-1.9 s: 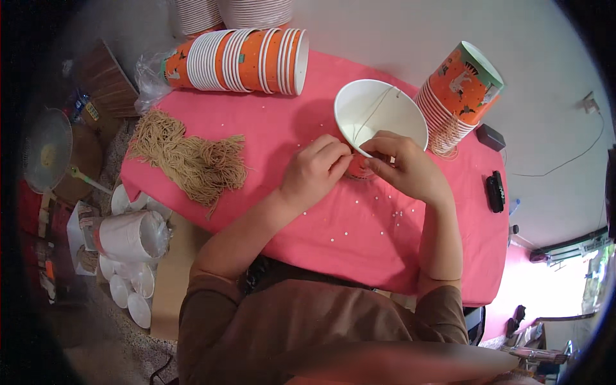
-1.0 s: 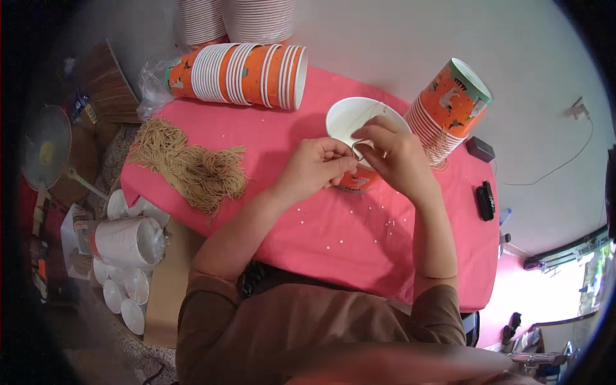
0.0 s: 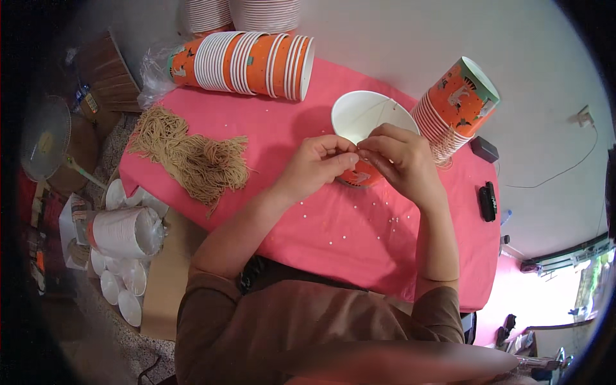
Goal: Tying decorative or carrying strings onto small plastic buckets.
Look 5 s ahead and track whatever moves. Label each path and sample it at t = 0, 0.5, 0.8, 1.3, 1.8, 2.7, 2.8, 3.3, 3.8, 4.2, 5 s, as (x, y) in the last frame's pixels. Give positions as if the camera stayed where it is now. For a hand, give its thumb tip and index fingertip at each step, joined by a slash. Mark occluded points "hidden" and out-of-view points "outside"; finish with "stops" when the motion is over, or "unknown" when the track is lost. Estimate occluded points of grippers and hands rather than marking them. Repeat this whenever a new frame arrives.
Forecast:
tan twine string: (360, 144) (357, 153) (353, 146) (354, 154) (362, 146) (369, 151) (367, 151) (347, 176) (361, 165) (348, 174) (346, 172)
left hand: (353, 159)/(358, 155) (350, 158)/(351, 154) (348, 153)/(346, 151) (339, 154)/(343, 157) (347, 158)/(351, 155) (347, 168)/(352, 164) (347, 168)/(351, 167) (334, 185)/(337, 179) (345, 184)/(348, 187) (342, 190)/(343, 196) (332, 160)/(332, 165)
right hand: (368, 159)/(369, 148) (365, 150)/(367, 156) (359, 148)/(364, 154) (358, 164)/(361, 155) (371, 157)/(370, 154) (376, 174)/(380, 170) (373, 183)/(377, 178) (359, 182)/(357, 166) (361, 180)/(360, 170) (367, 186)/(362, 167) (362, 191)/(356, 178)

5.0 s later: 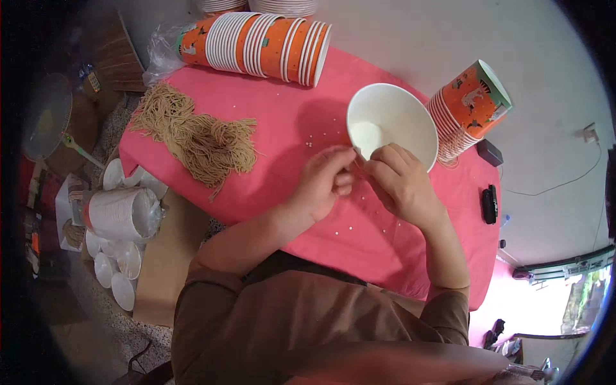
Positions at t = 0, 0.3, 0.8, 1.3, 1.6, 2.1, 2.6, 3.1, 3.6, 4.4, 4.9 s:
orange printed paper bucket: (391, 127) (390, 137) (406, 139) (405, 140) (405, 141) (421, 144) (427, 148) (402, 152) (400, 154) (490, 88) (479, 95)
tan twine string: (361, 162) (383, 165) (421, 168) (415, 169) (406, 174) (410, 174) (411, 183) (405, 159) (401, 144) (500, 116) (492, 123)
left hand: (346, 148)/(346, 154) (339, 135)/(338, 139) (370, 163)/(374, 167) (372, 166)/(369, 170) (369, 157)/(363, 163) (382, 152)/(381, 156) (379, 143)/(390, 137) (353, 134)/(360, 130) (338, 121)/(345, 120) (334, 138)/(338, 137) (333, 140)/(337, 138)
right hand: (375, 182)/(371, 168) (406, 186)/(408, 173) (384, 191)/(385, 184) (375, 190)/(378, 189) (375, 198)/(373, 192) (374, 198)/(374, 190) (389, 198)/(390, 192) (415, 206)/(432, 174) (417, 209)/(423, 178) (528, 83)/(524, 87) (513, 91)/(509, 100)

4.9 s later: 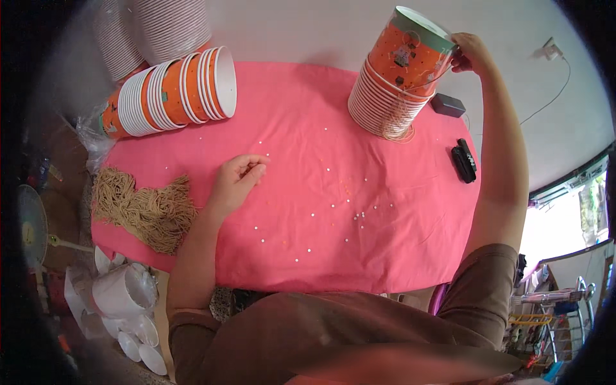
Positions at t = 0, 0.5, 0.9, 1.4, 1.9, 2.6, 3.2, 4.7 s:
tan twine string: (433, 79) (431, 82) (429, 84) (394, 122) (394, 122) (394, 122) (394, 122) hidden
orange printed paper bucket: (225, 82) (225, 82) (225, 82) (225, 82) (227, 80) (302, 96) (303, 143) (303, 147)
left hand: (262, 168)/(267, 163) (263, 168)/(267, 164) (262, 168)/(267, 163) (253, 160)/(258, 155) (221, 140)/(200, 110) (218, 140)/(200, 115) (198, 202)/(196, 199) (269, 154)/(265, 147)
right hand: (449, 33)/(448, 44) (446, 37)/(446, 48) (451, 37)/(445, 53) (397, 120)/(411, 130) (218, 111)/(216, 100) (307, 133)/(310, 123) (316, 188)/(316, 178) (282, 150)/(282, 146)

